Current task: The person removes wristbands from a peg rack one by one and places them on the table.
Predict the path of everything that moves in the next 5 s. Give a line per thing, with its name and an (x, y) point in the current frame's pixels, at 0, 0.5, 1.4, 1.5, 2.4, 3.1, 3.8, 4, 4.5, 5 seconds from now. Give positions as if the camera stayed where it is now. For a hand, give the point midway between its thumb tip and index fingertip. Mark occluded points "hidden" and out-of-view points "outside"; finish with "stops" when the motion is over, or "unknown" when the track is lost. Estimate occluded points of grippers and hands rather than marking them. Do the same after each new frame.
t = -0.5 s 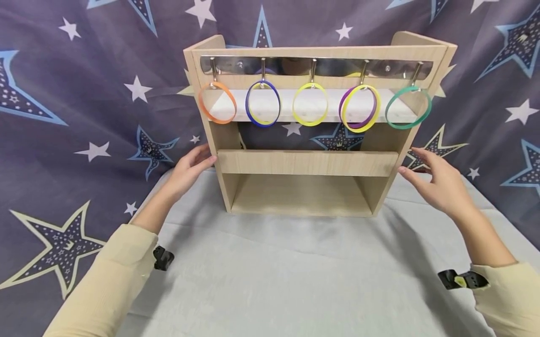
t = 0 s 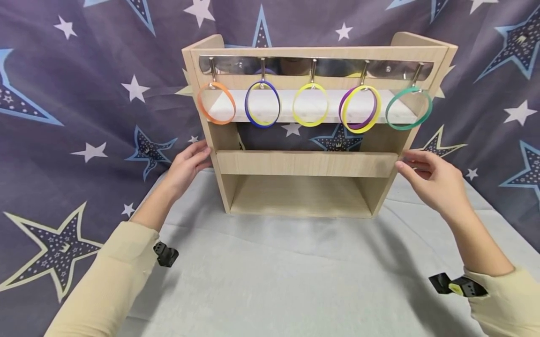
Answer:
right hand: (391, 160) (367, 156) (289, 160) (283, 160) (246, 149) (227, 135) (224, 122) (224, 120) (221, 122) (212, 121)

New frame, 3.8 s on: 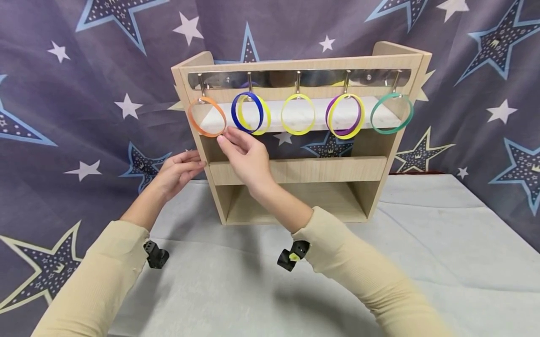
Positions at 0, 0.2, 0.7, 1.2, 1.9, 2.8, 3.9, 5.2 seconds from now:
orange wristband: (208, 117) (207, 117) (205, 118) (203, 119) (201, 119) (198, 116) (212, 156) (221, 208)
right hand: (215, 133) (215, 132) (212, 133) (203, 133) (204, 130) (207, 125) (220, 158) (226, 202)

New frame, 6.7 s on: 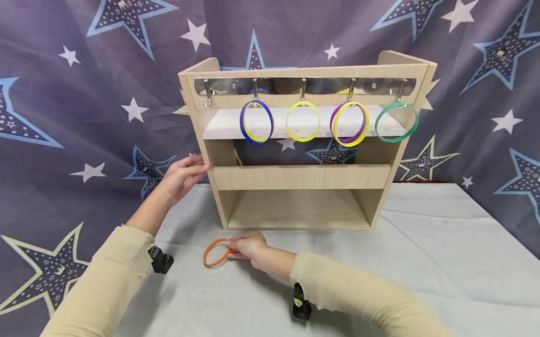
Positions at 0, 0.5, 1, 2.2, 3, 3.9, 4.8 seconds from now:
right hand: (220, 243) (222, 243) (224, 241) (263, 169) (268, 136) (259, 136) (254, 134)

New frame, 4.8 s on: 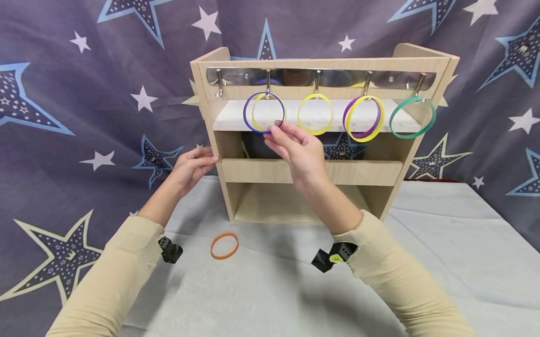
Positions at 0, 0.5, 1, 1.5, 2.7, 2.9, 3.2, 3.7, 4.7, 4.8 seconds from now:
blue wristband: (264, 112) (264, 117) (259, 147) (258, 167) (251, 222) (252, 231) (254, 239) (255, 246) stops
right hand: (266, 127) (268, 128) (264, 147) (263, 167) (255, 218) (255, 225) (256, 233) (256, 240) (271, 212) (273, 207)

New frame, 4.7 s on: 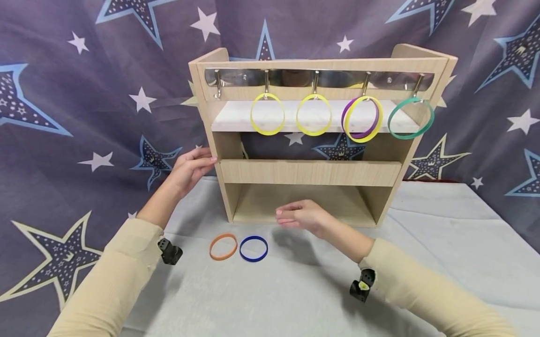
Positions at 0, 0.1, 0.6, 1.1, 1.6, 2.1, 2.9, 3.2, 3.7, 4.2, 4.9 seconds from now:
yellow wristband: (267, 114) (267, 114) (267, 114) (267, 114) (267, 114) (267, 114) (266, 114) (267, 112) (268, 107) (275, 106) (283, 119)
right hand: (270, 213) (272, 207) (278, 184) (281, 171) (276, 156) (271, 140) (269, 131) (269, 126) (270, 120) (279, 119) (286, 126)

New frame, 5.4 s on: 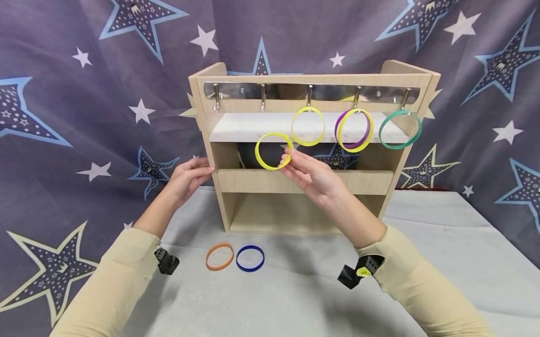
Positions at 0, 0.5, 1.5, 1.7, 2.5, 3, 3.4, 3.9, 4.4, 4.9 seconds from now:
yellow wristband: (274, 151) (278, 173) (303, 216) (302, 222) (289, 244) (283, 253) (280, 260) stops
right hand: (281, 152) (279, 172) (283, 212) (285, 217) (287, 236) (285, 247) (281, 253) (281, 252) (285, 251) (287, 244)

